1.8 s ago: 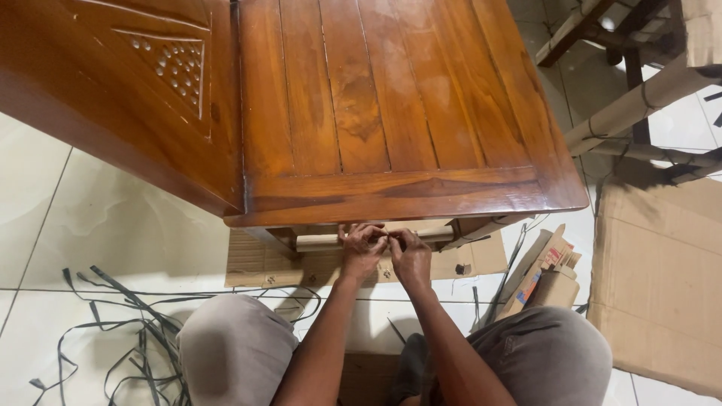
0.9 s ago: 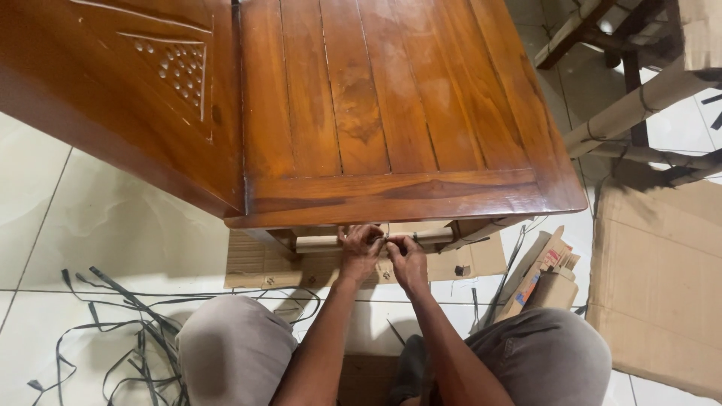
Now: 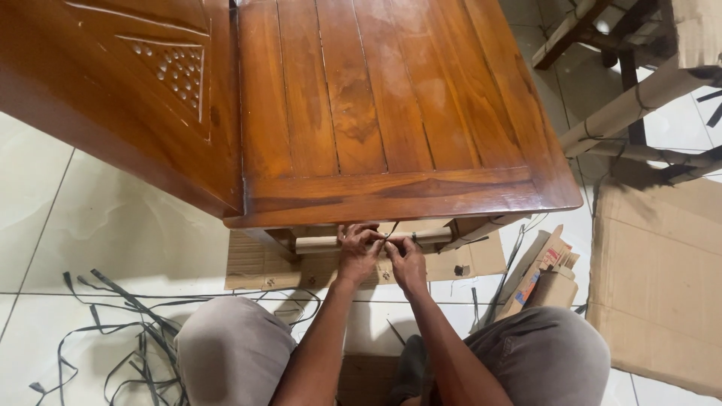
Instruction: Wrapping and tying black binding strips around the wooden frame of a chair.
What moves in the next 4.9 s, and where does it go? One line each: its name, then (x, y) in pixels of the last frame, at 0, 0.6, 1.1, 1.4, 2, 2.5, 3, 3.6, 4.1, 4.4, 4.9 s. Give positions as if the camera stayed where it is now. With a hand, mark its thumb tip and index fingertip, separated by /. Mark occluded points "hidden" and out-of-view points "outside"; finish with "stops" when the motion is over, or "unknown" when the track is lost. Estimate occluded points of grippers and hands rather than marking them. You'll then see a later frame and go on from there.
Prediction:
short black binding strip: (388, 236) (384, 248) (382, 251) (382, 250) (376, 250) stops
left hand: (385, 244)/(384, 242) (379, 239)/(378, 238) (379, 239)/(378, 238) (379, 239)/(378, 238) (390, 245)/(382, 237) (388, 250)/(384, 231) (372, 248)/(378, 240) (335, 300)/(336, 302) (271, 329)/(275, 319) (242, 345)/(249, 333) (204, 372)/(209, 360)
right hand: (388, 245)/(386, 242) (387, 261)/(385, 267) (387, 269)/(382, 271) (391, 269)/(386, 272) (391, 285)/(390, 287) (371, 299)/(374, 302) (366, 303)/(368, 307) (344, 314)/(343, 312) (310, 329)/(311, 327) (296, 332)/(298, 329) (260, 344)/(265, 339)

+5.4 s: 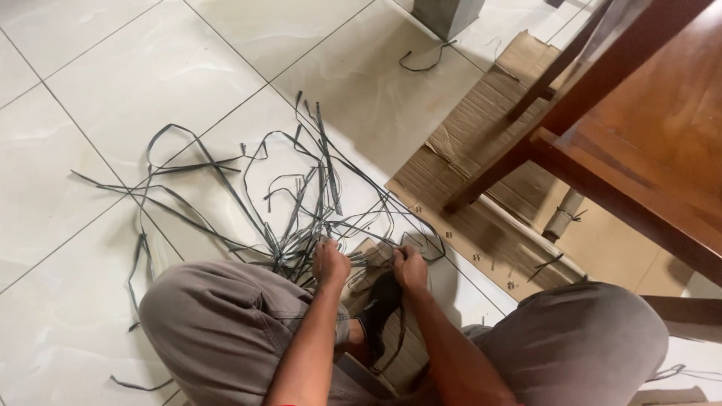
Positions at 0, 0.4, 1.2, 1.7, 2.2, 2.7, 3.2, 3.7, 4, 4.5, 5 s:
long black binding strip: hidden (344, 259) (374, 239) (385, 228) (409, 233) (430, 238) (436, 247) (406, 249) (405, 252) (421, 223) (430, 242)
left hand: (340, 255)/(338, 247) (339, 268)/(336, 258) (372, 243)/(369, 239) (357, 241)/(355, 239) (374, 232)/(371, 221) (383, 233)/(385, 238) (386, 241)/(385, 244) (385, 247)/(381, 244) (358, 245)/(356, 237) (400, 207)/(391, 200) (425, 252)/(424, 245)
right hand: (393, 252)/(394, 255) (390, 252)/(389, 254) (378, 239)/(381, 241) (427, 219)/(424, 226) (454, 207)/(446, 209) (499, 206)/(491, 209) (493, 220)/(489, 220) (427, 250)/(434, 244) (426, 254)/(424, 251) (449, 231)/(440, 227) (439, 235)/(436, 241)

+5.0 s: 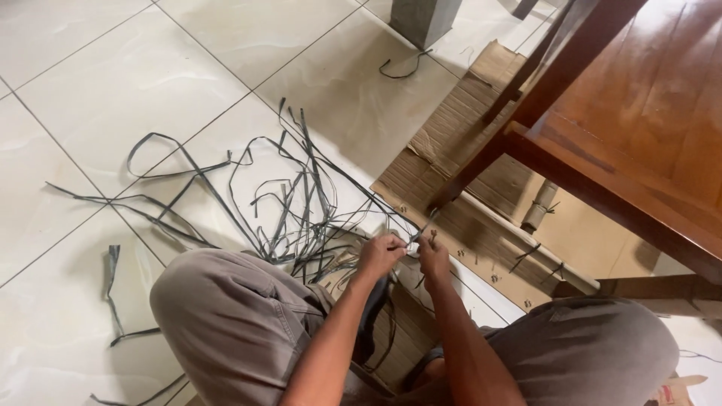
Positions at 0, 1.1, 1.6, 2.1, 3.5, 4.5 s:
thin black binding strip: (272, 186) (272, 186) (262, 195) (314, 167) (351, 244) (467, 283)
left hand: (407, 253)/(406, 246) (258, 229)/(247, 205) (262, 206)/(259, 203) (314, 159)/(314, 149) (356, 248)/(360, 247) (478, 253)/(489, 235)
right hand: (420, 235)/(418, 241) (364, 297)/(373, 269) (365, 281)/(369, 268) (355, 264)/(368, 249) (438, 229)/(426, 226) (450, 286)/(447, 290)

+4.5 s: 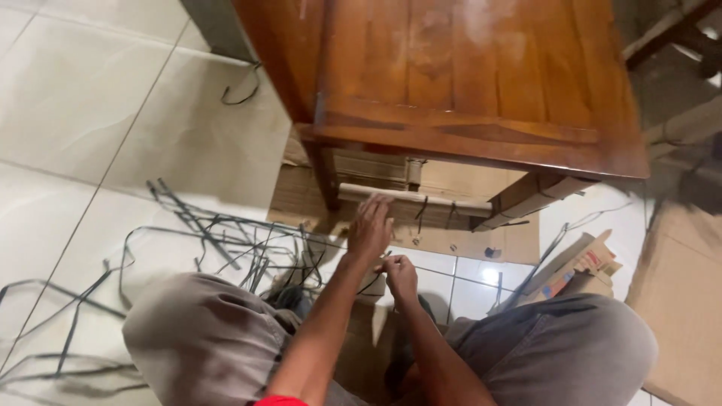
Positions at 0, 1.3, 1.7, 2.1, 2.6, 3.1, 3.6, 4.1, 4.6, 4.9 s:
thin black binding strip: (382, 259) (378, 219) (378, 212) (378, 204) (382, 202) (382, 198) stops
left hand: (388, 221)/(391, 199) (380, 205)/(369, 208) (384, 202)/(384, 200) (382, 191)/(383, 192) (381, 195)/(385, 195) (377, 198)/(382, 194) (378, 200)/(382, 196) (380, 199)/(384, 195) (383, 192)/(383, 190) (384, 196)/(385, 191)
right hand: (383, 258)/(384, 261) (381, 214)/(385, 212) (381, 214)/(384, 212) (379, 216)/(376, 217) (382, 210)/(385, 208) (384, 206)/(380, 201) (386, 201)/(391, 202) (383, 204)/(384, 204) stops

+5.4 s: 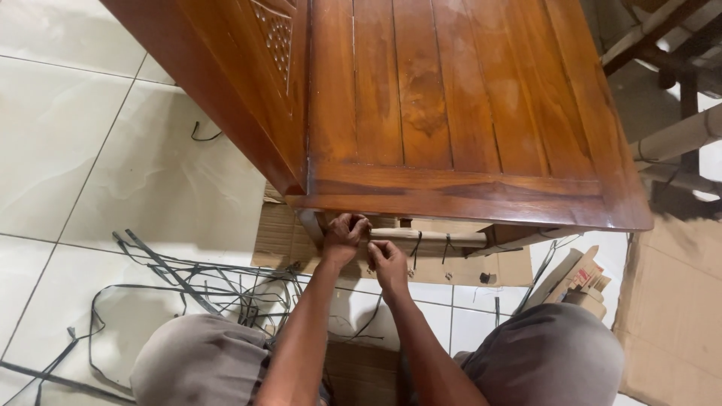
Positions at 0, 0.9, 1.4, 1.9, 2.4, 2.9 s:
right hand: (371, 245)/(369, 244) (371, 253)/(370, 257) (372, 254)/(370, 259) (371, 253)/(369, 247) (373, 252)/(372, 243) (371, 239)/(370, 233)

